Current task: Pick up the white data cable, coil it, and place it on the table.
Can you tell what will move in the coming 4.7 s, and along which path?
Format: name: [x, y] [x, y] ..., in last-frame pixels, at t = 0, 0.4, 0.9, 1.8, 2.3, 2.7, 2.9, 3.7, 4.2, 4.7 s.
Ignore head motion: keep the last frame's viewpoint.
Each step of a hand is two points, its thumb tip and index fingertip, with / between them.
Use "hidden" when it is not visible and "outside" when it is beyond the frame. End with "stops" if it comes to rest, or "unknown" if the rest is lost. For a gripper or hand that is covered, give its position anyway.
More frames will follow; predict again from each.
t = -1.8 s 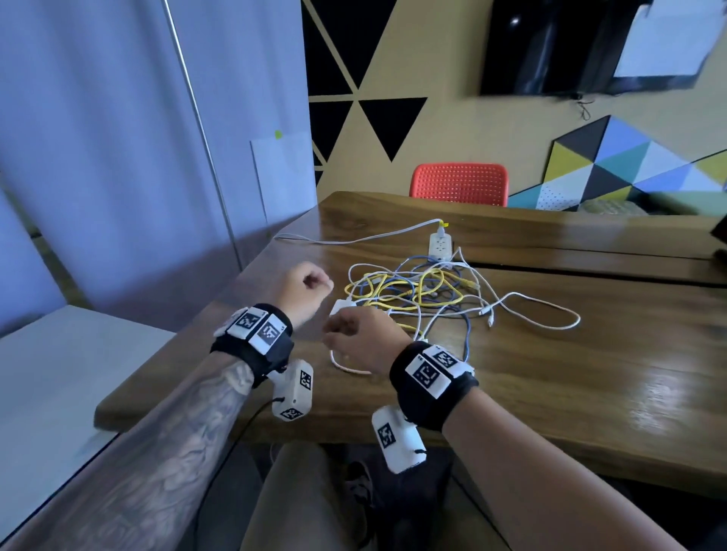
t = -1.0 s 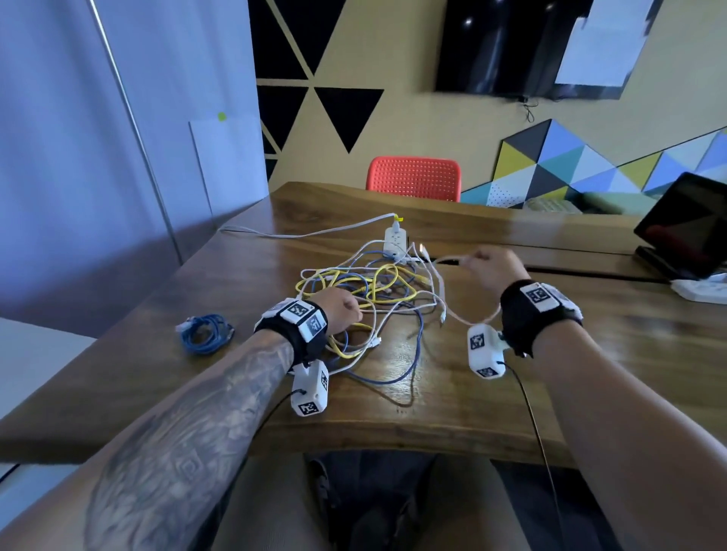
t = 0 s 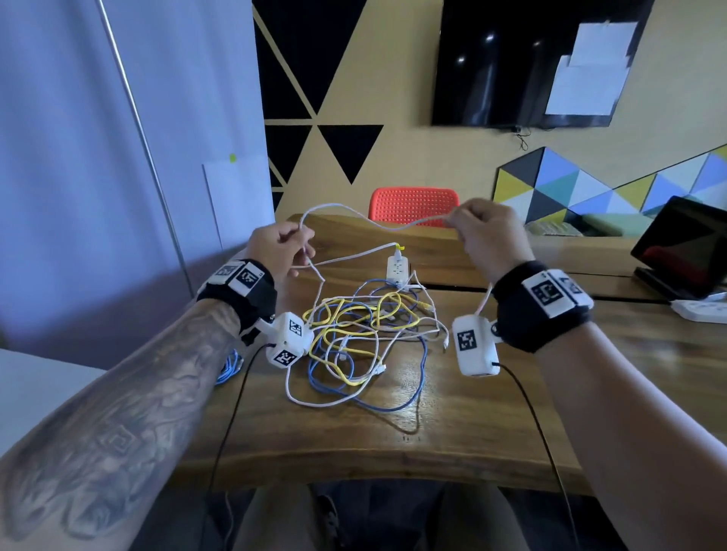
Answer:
white data cable: [384, 226] [395, 172] [397, 292] [411, 335] [433, 382] [380, 400] [379, 396] [351, 397] [377, 415] [345, 385]
left hand: [307, 232]/[314, 239] [376, 206]/[381, 216] [350, 343]/[359, 356] [368, 378]/[376, 405] [327, 313]/[338, 312] [354, 367]/[370, 378] [373, 389]/[387, 415] [323, 349]/[336, 348] [379, 391]/[398, 416] [320, 330]/[339, 329]
right hand: [453, 215]/[448, 229] [405, 204]/[404, 202] [422, 283]/[421, 250] [421, 331]/[421, 336] [370, 404]/[379, 414] [385, 403]/[392, 406] [392, 384]/[390, 379] [381, 426]/[409, 442] [390, 392]/[390, 389] [368, 436]/[367, 438]

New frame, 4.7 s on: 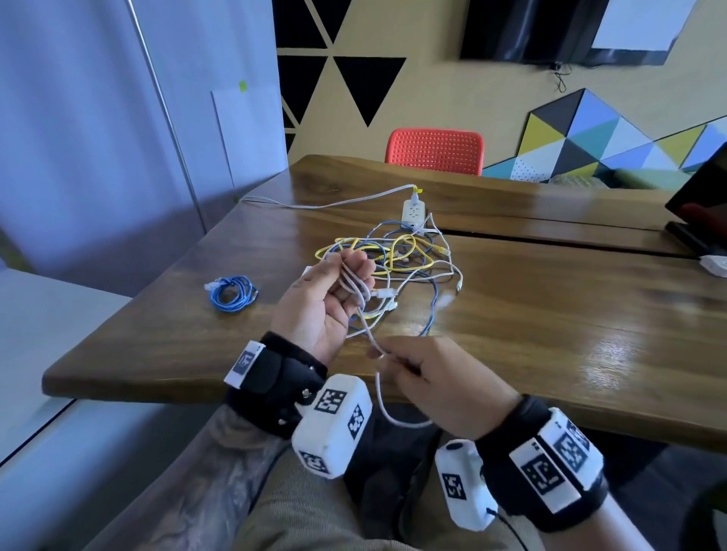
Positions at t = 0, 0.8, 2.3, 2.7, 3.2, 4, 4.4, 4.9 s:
white data cable: [361, 307] [390, 320] [379, 323] [391, 336] [383, 326] [384, 322] [380, 311] [382, 314]
left hand: [336, 257]/[356, 256] [387, 312]/[402, 331] [367, 306]/[371, 332] [379, 314]/[387, 338] [372, 289]/[366, 319] [370, 284]/[373, 316] [358, 280]/[374, 309] [369, 286]/[387, 290]
right hand: [381, 358]/[379, 361] [420, 297]/[413, 289] [383, 331]/[396, 346] [400, 341]/[416, 351] [409, 325]/[422, 349] [398, 316]/[390, 305] [383, 350]/[374, 337] [381, 342]/[384, 340]

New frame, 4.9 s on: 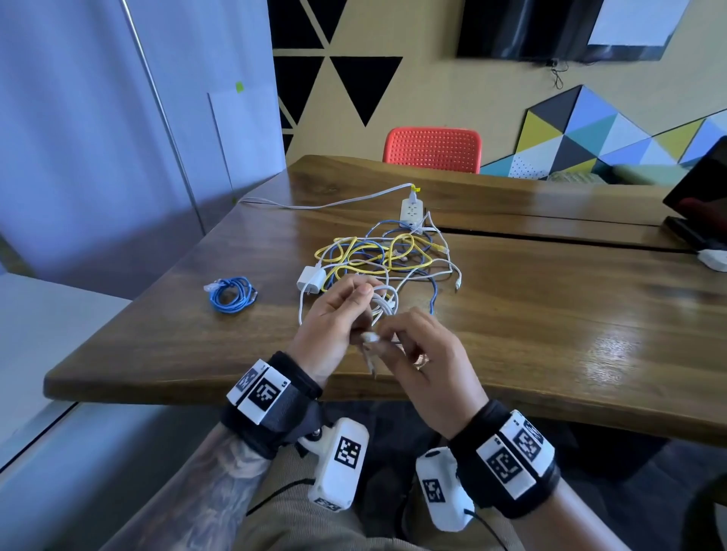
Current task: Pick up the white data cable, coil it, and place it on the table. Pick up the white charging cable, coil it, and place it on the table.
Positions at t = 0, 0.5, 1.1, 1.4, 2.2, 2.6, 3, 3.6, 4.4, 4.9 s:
white data cable: [381, 312] [382, 312] [386, 313] [384, 321] [356, 311] [278, 299] [222, 325] [209, 318] [215, 314] [215, 314]
white charging cable: [402, 281] [402, 281] [402, 281] [402, 281] [402, 281] [402, 281] [402, 281] [402, 281] [402, 281] [367, 254]
left hand: [367, 286]/[385, 289] [368, 282]/[383, 285] [375, 289]/[392, 287] [379, 293]/[394, 297] [349, 292]/[360, 306] [274, 288]/[288, 288] [214, 328]/[220, 341] [199, 315]/[196, 328] [372, 294]/[368, 288] [364, 261]/[362, 265]
right hand: [380, 341]/[383, 338] [394, 313]/[395, 339] [400, 301]/[401, 321] [389, 308]/[389, 289] [413, 250]/[407, 250] [304, 307]/[323, 285] [260, 310]/[261, 302] [244, 307]/[253, 292] [431, 270]/[430, 270] [457, 224]/[461, 221]

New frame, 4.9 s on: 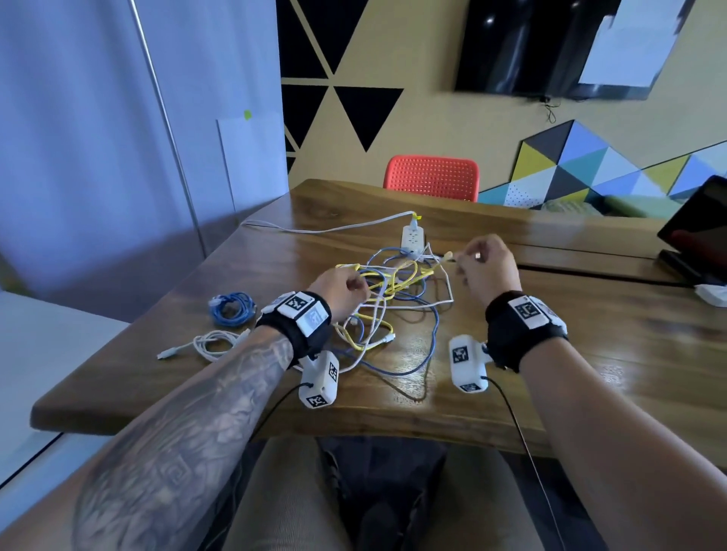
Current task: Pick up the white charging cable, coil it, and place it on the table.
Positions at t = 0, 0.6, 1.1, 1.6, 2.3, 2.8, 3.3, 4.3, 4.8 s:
white charging cable: [381, 298] [393, 222] [372, 197] [376, 206] [397, 236] [400, 269] [391, 310] [386, 416] [388, 410]
left hand: [367, 290]/[365, 294] [353, 285]/[343, 302] [357, 202]/[369, 204] [325, 246]/[331, 257] [362, 271]/[367, 284] [362, 306]/[366, 323] [368, 318]/[370, 346] [351, 357]/[368, 358] [383, 390]/[388, 429]
right hand: [461, 256]/[465, 253] [511, 136]/[527, 129] [376, 211]/[372, 170] [425, 199]/[424, 184] [450, 206]/[442, 183] [447, 234]/[452, 253] [409, 299]/[404, 302] [385, 417]/[407, 434] [393, 397]/[389, 394]

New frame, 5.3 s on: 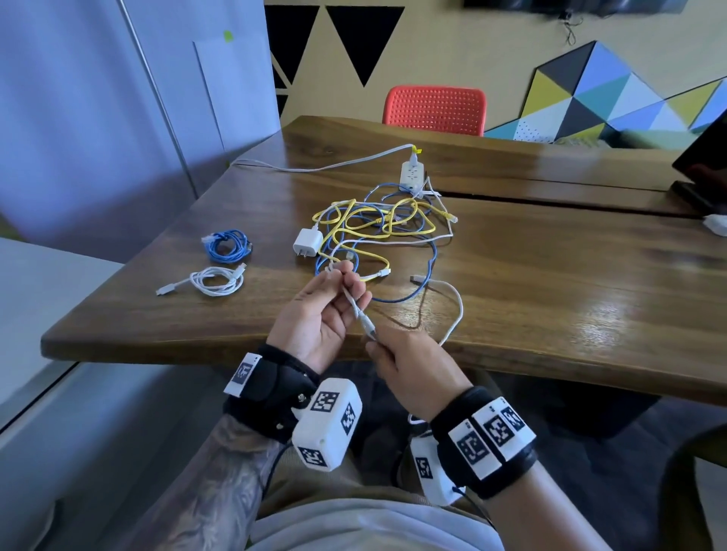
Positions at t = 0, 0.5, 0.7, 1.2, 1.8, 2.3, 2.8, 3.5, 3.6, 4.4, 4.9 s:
white charging cable: [361, 316] [376, 314] [394, 320] [355, 278] [348, 271] [349, 268] [356, 288] [385, 282] [377, 293] [362, 285] [388, 305]
left hand: [336, 272]/[350, 266] [374, 303]/[382, 316] [390, 300]/[397, 346] [318, 248]/[317, 258] [263, 223]/[270, 215] [268, 214]/[280, 201] [334, 235]/[353, 246] [384, 273]/[383, 302] [387, 273]/[384, 302] [358, 263]/[371, 272] [376, 273]/[379, 305]
right hand: [370, 345]/[381, 358] [391, 328]/[388, 332] [397, 327]/[405, 312] [400, 297]/[415, 310] [414, 303]/[432, 338] [413, 313]/[420, 334] [405, 290]/[403, 335] [438, 278]/[435, 234] [407, 296]/[393, 259] [388, 316]/[387, 322] [396, 292]/[389, 302]

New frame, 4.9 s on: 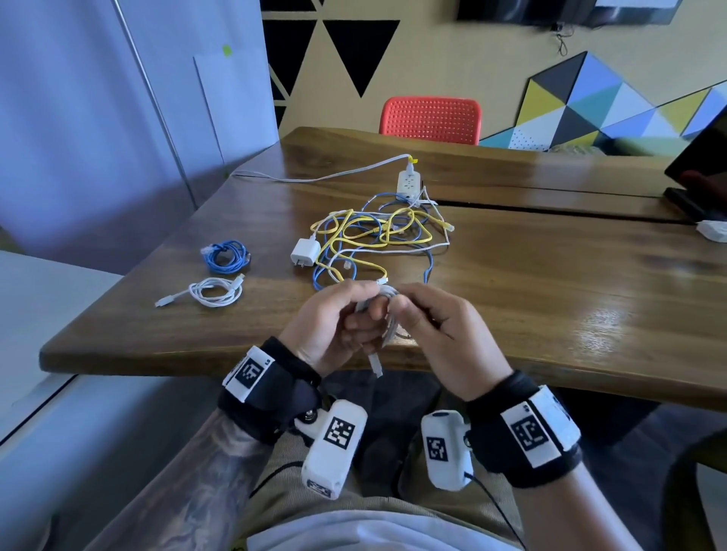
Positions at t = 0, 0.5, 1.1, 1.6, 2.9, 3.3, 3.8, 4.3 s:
white charging cable: [385, 315] [382, 305] [388, 313] [383, 305] [378, 296] [376, 297] [369, 273] [356, 260]
left hand: [373, 284]/[376, 315] [371, 270]/[380, 297] [377, 283]/[385, 306] [370, 269]/[385, 294] [381, 277]/[393, 277] [375, 271]/[373, 277] [361, 243]/[370, 261] [353, 230]/[348, 238]
right hand: [393, 302]/[386, 312] [403, 306]/[402, 323] [435, 282]/[419, 294] [401, 292]/[383, 307] [392, 283]/[396, 303] [404, 269]/[399, 270] [429, 248]/[453, 246] [404, 256]/[391, 260]

